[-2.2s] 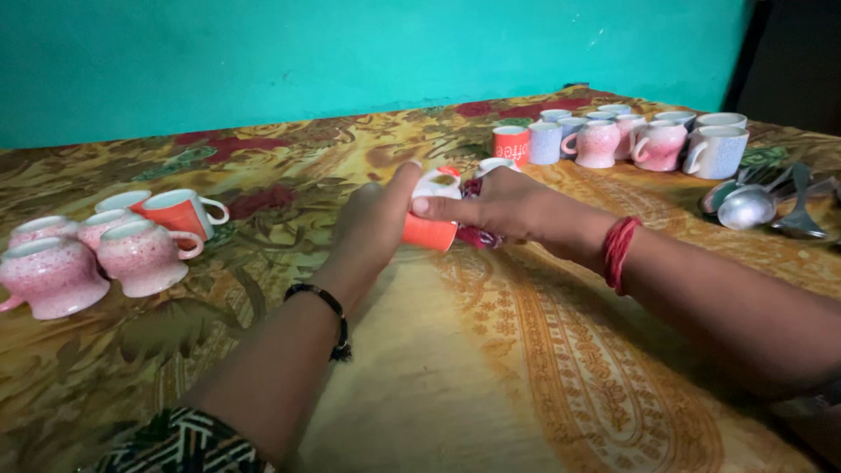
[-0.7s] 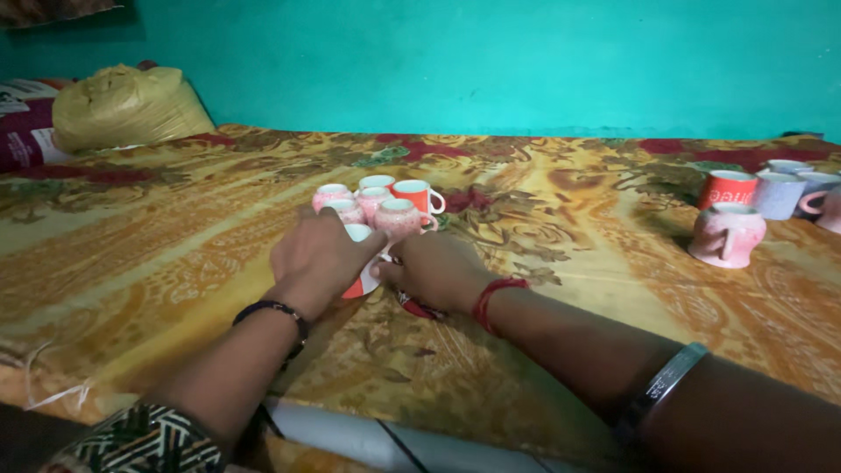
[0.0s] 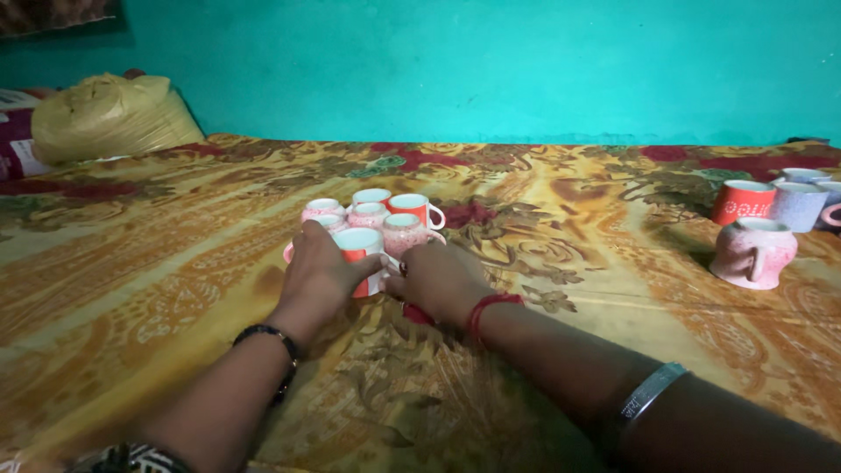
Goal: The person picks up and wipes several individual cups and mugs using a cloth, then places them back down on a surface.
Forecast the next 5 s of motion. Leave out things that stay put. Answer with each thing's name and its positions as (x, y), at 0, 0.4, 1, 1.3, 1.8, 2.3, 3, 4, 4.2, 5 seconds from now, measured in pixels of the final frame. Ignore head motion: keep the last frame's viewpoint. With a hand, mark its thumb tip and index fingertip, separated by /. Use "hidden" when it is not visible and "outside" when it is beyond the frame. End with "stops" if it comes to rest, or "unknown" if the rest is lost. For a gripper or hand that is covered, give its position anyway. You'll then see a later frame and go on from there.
orange and white mug: (359, 261) (104, 306) stops
pink speckled cup: (754, 254) (754, 254) (754, 254) (754, 254) (471, 219) (483, 230) (497, 232) (515, 255) (511, 255) (487, 283)
maroon and white checked cloth: (418, 310) (435, 311) (492, 303) (504, 302) (522, 286) (525, 298) (551, 211) (527, 218) (518, 219) (485, 233)
left hand: (385, 261)/(323, 230) (419, 256)/(406, 222) (468, 255)/(450, 236) (479, 253)/(457, 232) (482, 264)/(445, 224) (494, 265)/(478, 252) (520, 266)/(468, 223) (547, 268)/(511, 237) (548, 265)/(510, 238) (512, 279)/(496, 249)
right hand: (384, 285)/(412, 285) (410, 285)/(421, 273) (470, 276)/(479, 271) (478, 271)/(480, 262) (493, 270)/(499, 254) (498, 269)/(496, 270) (565, 167)/(576, 170) (517, 230)/(531, 212) (509, 233)/(515, 214) (474, 248)/(486, 234)

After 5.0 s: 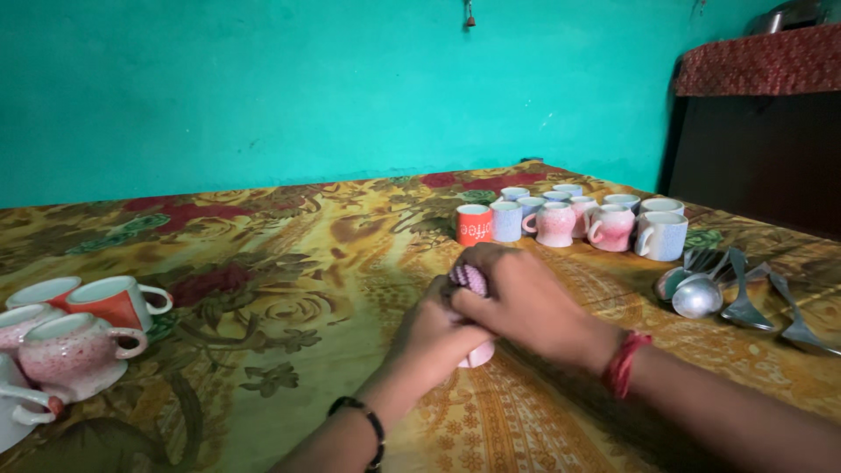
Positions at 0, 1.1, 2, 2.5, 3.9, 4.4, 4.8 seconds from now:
pink speckled cup: (473, 335) (452, 327) (452, 327) (480, 317) (465, 332) stops
maroon and white checked cloth: (469, 279) (469, 264) (495, 262) (481, 270) (474, 283) stops
left hand: (498, 326)/(480, 293) (455, 277)/(411, 223) (463, 330)/(464, 320) (505, 338)/(473, 294) (500, 355)/(450, 311) (502, 353)/(452, 312) (502, 356)/(458, 309)
right hand: (458, 294)/(470, 279) (457, 273)/(468, 261) (488, 271)/(495, 252) (474, 282)/(489, 262) (462, 296)/(485, 286) (459, 291)/(479, 279) (460, 296)/(484, 289)

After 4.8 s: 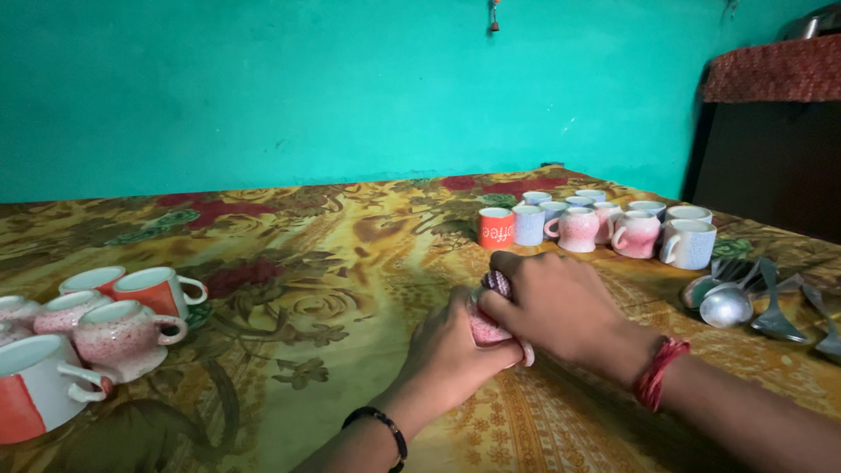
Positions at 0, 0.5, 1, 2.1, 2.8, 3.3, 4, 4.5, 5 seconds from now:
maroon and white checked cloth: (497, 282) (492, 283) (487, 298) (487, 287) (489, 279) (497, 281) (502, 276) (484, 285) (487, 273)
right hand: (486, 293)/(510, 288) (487, 272)/(514, 260) (499, 269)/(511, 265) (469, 298)/(489, 271) (483, 283)/(505, 276) (485, 289)/(512, 283) (491, 289)/(516, 282) (475, 292)/(491, 279) (486, 286)/(486, 256)

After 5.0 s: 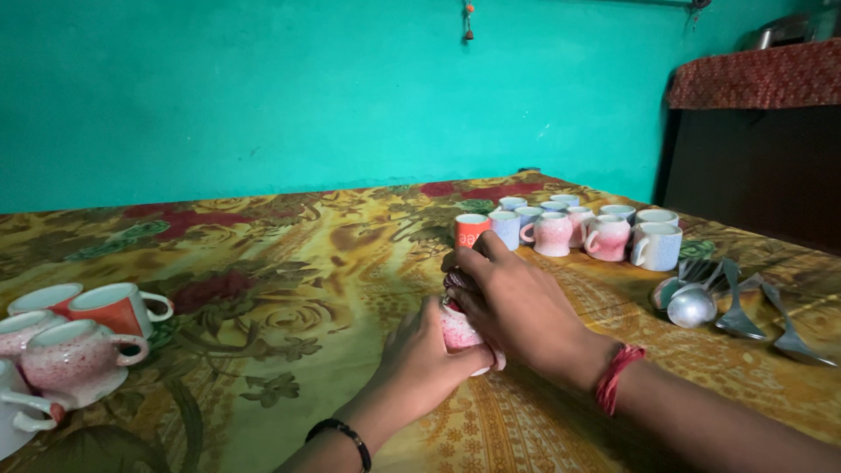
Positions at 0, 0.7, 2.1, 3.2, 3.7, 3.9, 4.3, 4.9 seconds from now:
left hand: (497, 362)/(447, 321) (497, 362)/(448, 317) (498, 361)/(453, 313) (489, 359)/(454, 317) (502, 364)/(469, 325) (495, 361)/(456, 320) stops
right hand: (458, 297)/(458, 267) (450, 297)/(448, 274) (452, 294)/(454, 273) (449, 291)/(474, 282) (447, 299)/(461, 283) (459, 292)/(479, 279) (459, 301)/(463, 268) (471, 313)/(461, 266)

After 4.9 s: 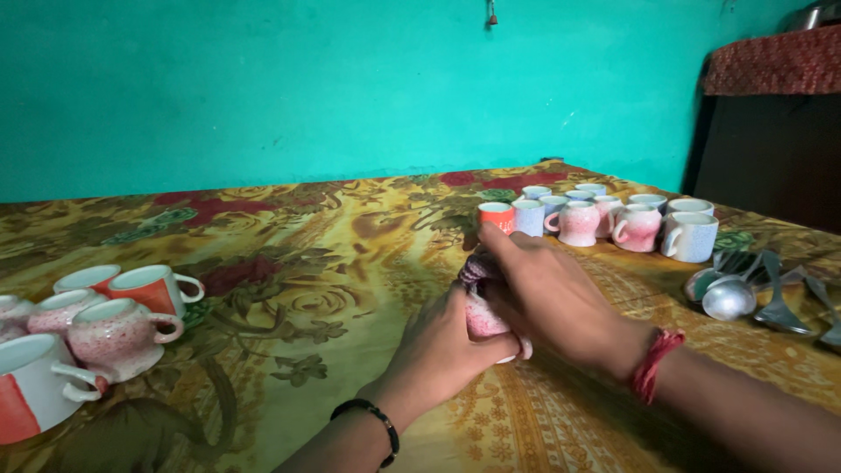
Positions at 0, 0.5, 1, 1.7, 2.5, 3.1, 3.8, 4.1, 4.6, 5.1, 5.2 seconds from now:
pink speckled cup: (489, 322) (488, 323) (489, 323) (487, 322) (490, 322) (480, 295) (451, 284) (475, 283) (475, 288) (481, 294) (481, 295)
maroon and white checked cloth: (478, 269) (475, 288) (485, 276) (484, 279) (490, 273) (526, 256) (505, 317) (519, 330) (511, 328) (519, 317) (521, 318)
left hand: (524, 348)/(485, 307) (527, 352)/(491, 313) (522, 348)/(478, 306) (517, 342)/(479, 305) (518, 344)/(479, 307) (494, 280)/(466, 271) (433, 255)/(470, 285) (456, 255)/(485, 298) (452, 254)/(466, 298) (491, 278)/(448, 265) (493, 288)/(453, 267)
right hand: (499, 296)/(489, 250) (476, 299)/(468, 271) (493, 286)/(489, 269) (495, 291)/(488, 270) (493, 285)/(491, 266) (518, 244)/(535, 232) (472, 285)/(478, 277) (480, 291)/(482, 307) (469, 260)/(461, 303) (497, 256)/(474, 279) (498, 255)/(475, 278)

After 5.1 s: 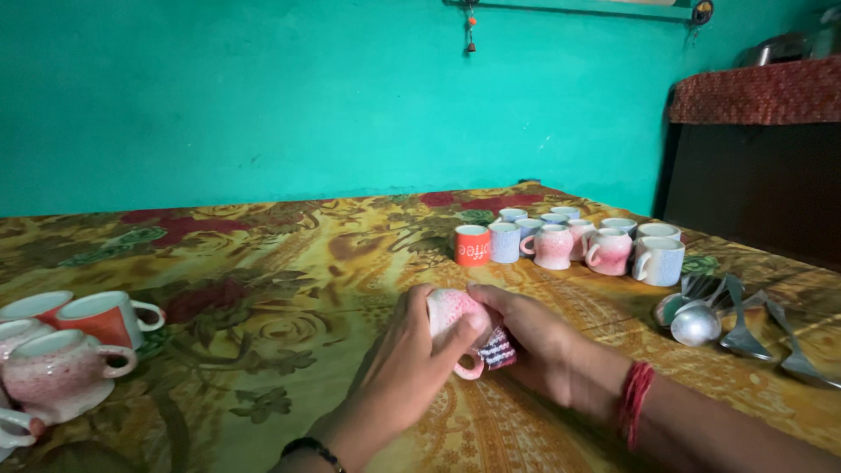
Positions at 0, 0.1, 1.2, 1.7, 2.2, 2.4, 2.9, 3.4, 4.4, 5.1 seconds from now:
pink speckled cup: (457, 325) (457, 326) (450, 303) (446, 319) (457, 318) (456, 323) (454, 333) (445, 328) (443, 323) (452, 333)
maroon and white checked cloth: (495, 348) (497, 350) (489, 340) (505, 359) (503, 363) (503, 366) (507, 347) (494, 359) (480, 366) (489, 341)
left hand: (466, 309)/(424, 294) (468, 320)/(429, 296) (439, 260)/(432, 285) (436, 275)/(442, 307) (450, 290)/(434, 307) (450, 294)/(433, 310) (446, 296)/(430, 307) (422, 286)/(435, 318) (419, 279)/(448, 337) (433, 287)/(450, 319)
right hand: (473, 286)/(450, 309) (474, 285)/(451, 308) (460, 289)/(442, 314) (454, 339)/(434, 335) (454, 344)/(438, 324) (450, 341)/(433, 331) (462, 280)/(443, 312) (447, 291)/(431, 309) (450, 318)/(462, 341) (464, 301)/(437, 320)

